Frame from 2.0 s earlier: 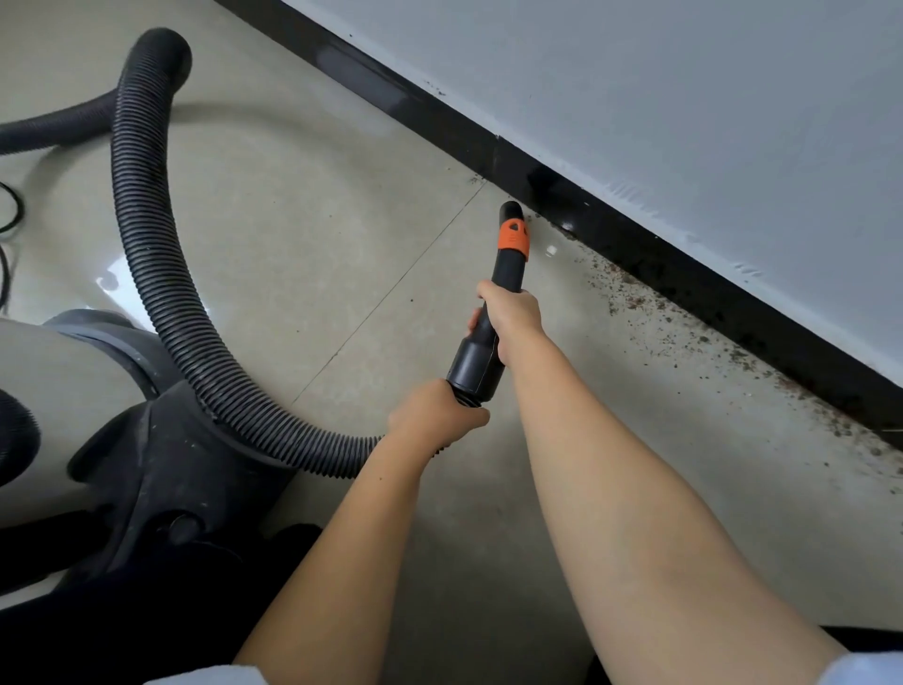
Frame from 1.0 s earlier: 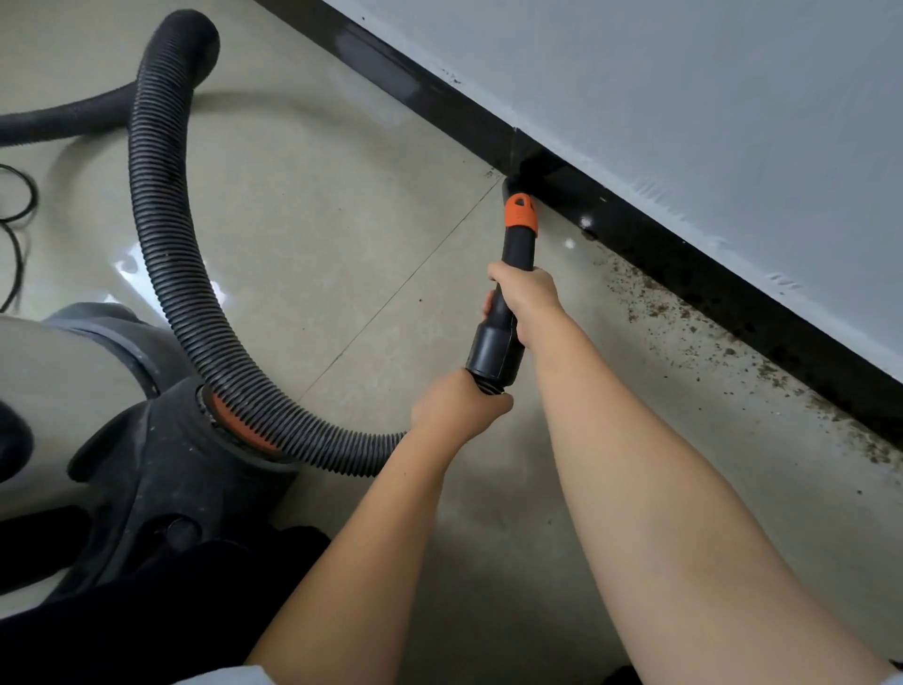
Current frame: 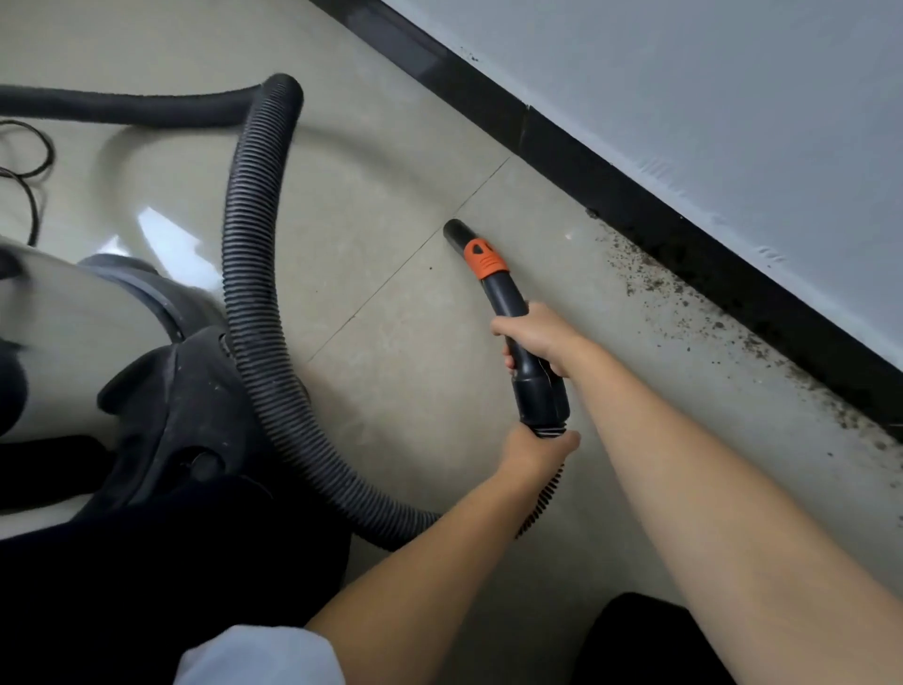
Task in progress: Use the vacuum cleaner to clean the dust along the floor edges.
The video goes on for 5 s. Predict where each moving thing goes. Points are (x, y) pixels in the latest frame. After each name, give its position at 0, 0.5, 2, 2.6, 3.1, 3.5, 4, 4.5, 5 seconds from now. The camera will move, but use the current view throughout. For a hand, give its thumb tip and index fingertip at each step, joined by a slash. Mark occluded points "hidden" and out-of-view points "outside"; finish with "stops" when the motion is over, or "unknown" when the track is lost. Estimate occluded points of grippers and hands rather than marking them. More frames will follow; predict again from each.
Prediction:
black vacuum hose with orange-collared nozzle: (509, 302) (537, 360) (595, 403) (600, 392) (600, 379) (648, 402) (588, 343) (658, 392) (647, 377)
left hand: (575, 440)/(565, 432) (596, 514)/(588, 504) (507, 544)/(497, 527) (524, 534)/(519, 519) (524, 510)/(516, 498) (552, 524)/(546, 505) (527, 484)/(519, 473) (564, 516)/(565, 499) (561, 506)/(560, 494)
right hand: (495, 335)/(500, 326) (519, 392)/(527, 387) (556, 407)/(566, 407) (559, 400)/(569, 400) (562, 384)/(572, 384) (604, 404)/(616, 407) (551, 355)/(560, 354) (615, 392)/(627, 398) (604, 383)/(614, 385)

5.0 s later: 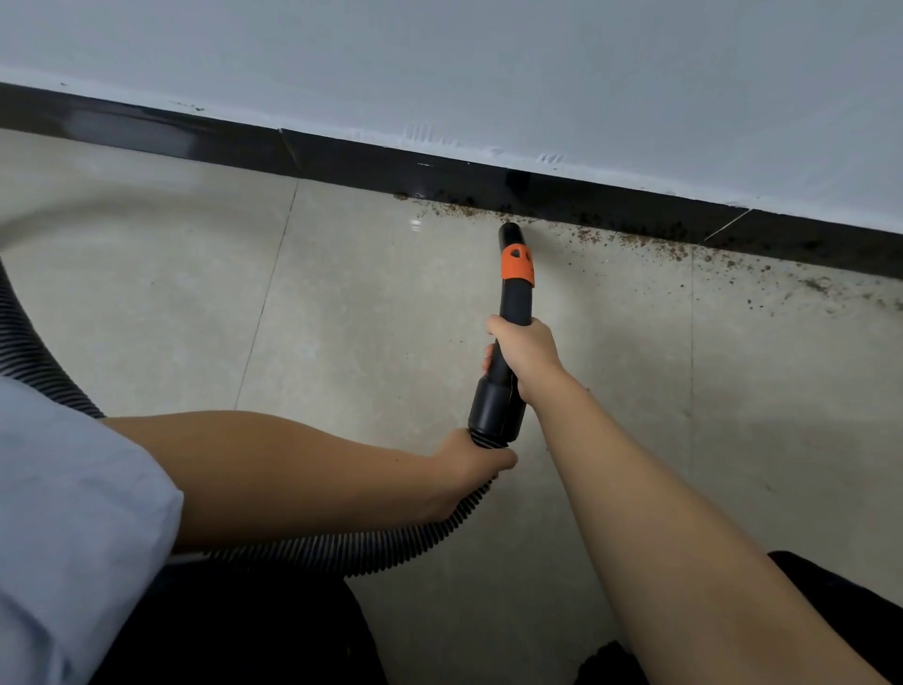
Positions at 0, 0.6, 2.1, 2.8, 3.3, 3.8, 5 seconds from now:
black vacuum hose with orange-collared nozzle: (515, 309) (465, 294) (429, 268) (459, 309) (419, 318) (505, 386) (609, 379)
left hand: (513, 460)/(506, 451) (480, 444)/(468, 436) (461, 416)/(448, 408) (488, 462)/(476, 457) unknown
right hand: (487, 334)/(495, 331) (442, 321)/(450, 317) (412, 299)/(418, 296) (440, 338)/(444, 334) (405, 352)/(410, 346) (477, 412)/(485, 407) (585, 407)/(590, 403)

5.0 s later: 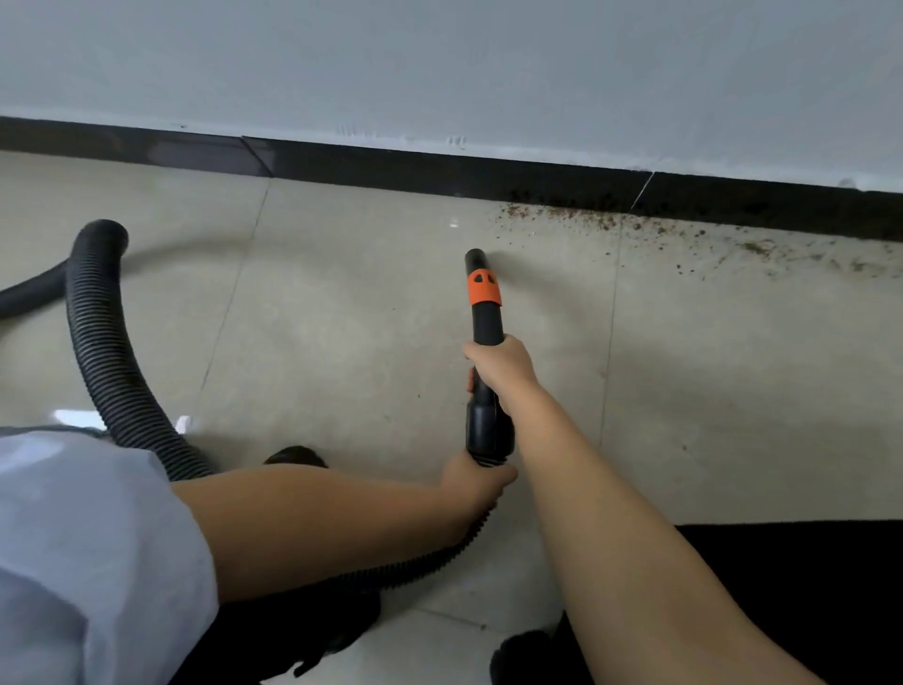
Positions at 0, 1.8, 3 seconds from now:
black vacuum hose with orange-collared nozzle: (488, 331) (582, 312) (496, 282)
left hand: (515, 476)/(506, 468) (568, 449)/(557, 445) (507, 419)/(499, 408)
right hand: (468, 356)/(474, 352) (552, 333)/(560, 330) (473, 306)/(481, 302)

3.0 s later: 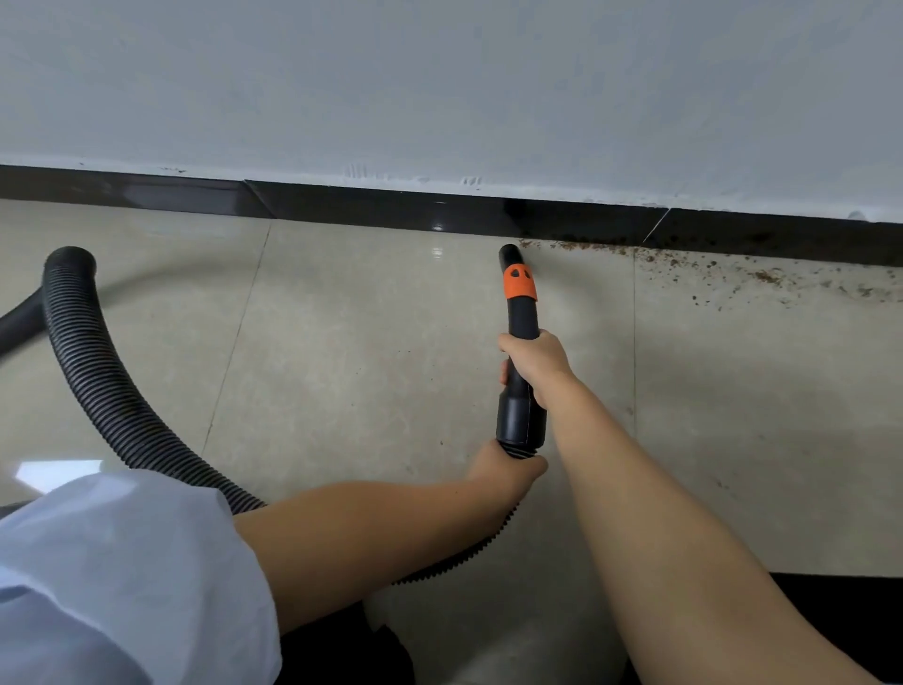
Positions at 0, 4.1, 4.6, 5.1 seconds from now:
black vacuum hose with orange-collared nozzle: (523, 325) (670, 364) (832, 424) (865, 412)
right hand: (501, 350)/(508, 345) (654, 396)/(658, 394) (810, 459)/(813, 454) (835, 447)/(830, 443)

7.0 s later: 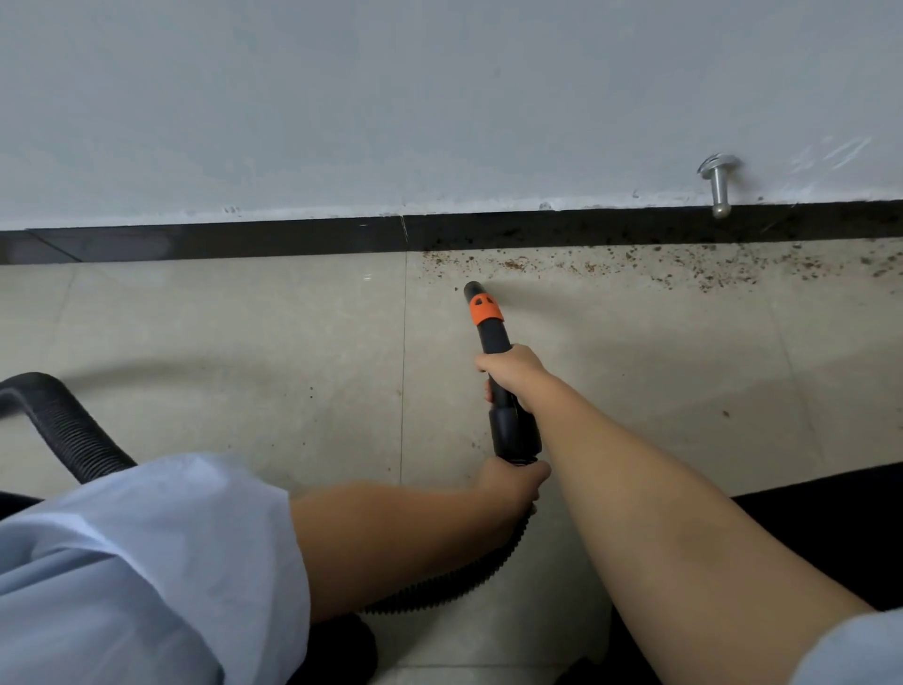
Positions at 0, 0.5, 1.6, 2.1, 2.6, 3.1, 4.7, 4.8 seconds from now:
black vacuum hose with orange-collared nozzle: (495, 340) (480, 337) (443, 328) (500, 324) (522, 304) (469, 309) (574, 331) (586, 331)
right hand: (481, 371)/(487, 366) (466, 367)/(472, 363) (432, 357)/(437, 353) (481, 346)/(489, 344) (502, 329)/(510, 324) (454, 339)/(461, 332) (549, 353)/(557, 352) (561, 355)/(570, 354)

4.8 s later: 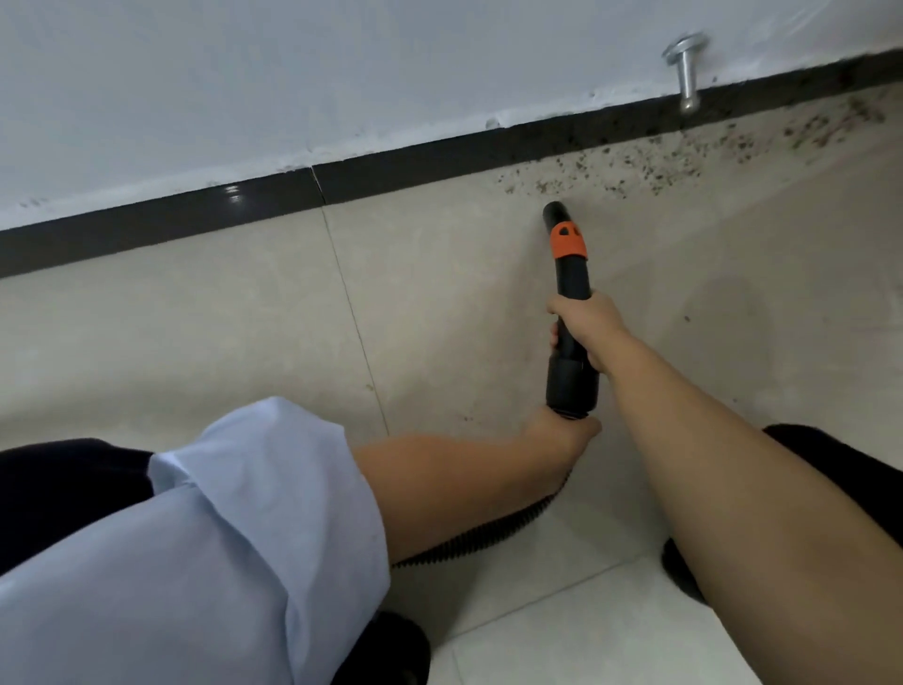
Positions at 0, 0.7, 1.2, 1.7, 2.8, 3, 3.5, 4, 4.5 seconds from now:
black vacuum hose with orange-collared nozzle: (573, 282) (587, 262) (720, 255) (678, 246) (662, 221) (696, 216) (674, 217) (583, 229) (656, 255)
left hand: (591, 430)/(586, 429) (634, 396)/(632, 394) (760, 377)/(756, 370) (713, 368)/(704, 361) (699, 343)/(678, 336) (719, 341)/(708, 331) (718, 338)/(700, 332) (654, 336)/(635, 337) (696, 376)/(682, 370)
right hand: (548, 312)/(556, 307) (568, 296)/(575, 291) (692, 286)/(699, 279) (658, 277)/(661, 270) (643, 252)/(643, 244) (669, 247)/(669, 240) (651, 251)/(655, 243) (567, 267)/(569, 262) (640, 286)/(642, 279)

